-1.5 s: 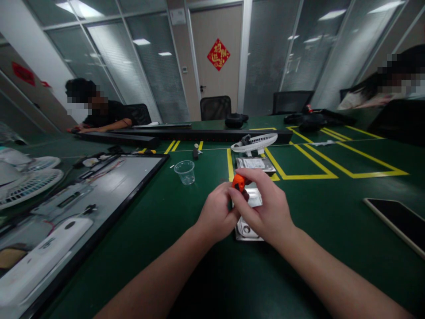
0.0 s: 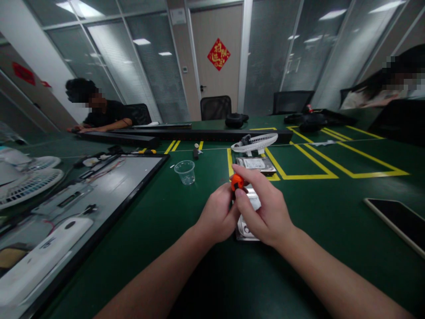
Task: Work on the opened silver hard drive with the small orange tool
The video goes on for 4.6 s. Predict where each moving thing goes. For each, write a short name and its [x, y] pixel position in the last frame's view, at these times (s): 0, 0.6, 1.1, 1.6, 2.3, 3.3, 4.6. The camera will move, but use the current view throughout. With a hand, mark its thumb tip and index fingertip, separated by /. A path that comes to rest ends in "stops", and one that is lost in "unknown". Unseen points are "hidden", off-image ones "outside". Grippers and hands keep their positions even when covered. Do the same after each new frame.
left hand: [244, 196]/[247, 196] [244, 201]/[245, 197] [244, 200]/[245, 201] [244, 199]/[246, 202] [243, 195]/[237, 194] [240, 193]/[237, 186] [237, 193]/[239, 189]
right hand: [240, 193]/[231, 168] [234, 191]/[235, 174] [233, 193]/[234, 178] [233, 194]/[233, 172] [234, 192]/[233, 170] [239, 188]/[232, 168] [239, 185]/[235, 166]

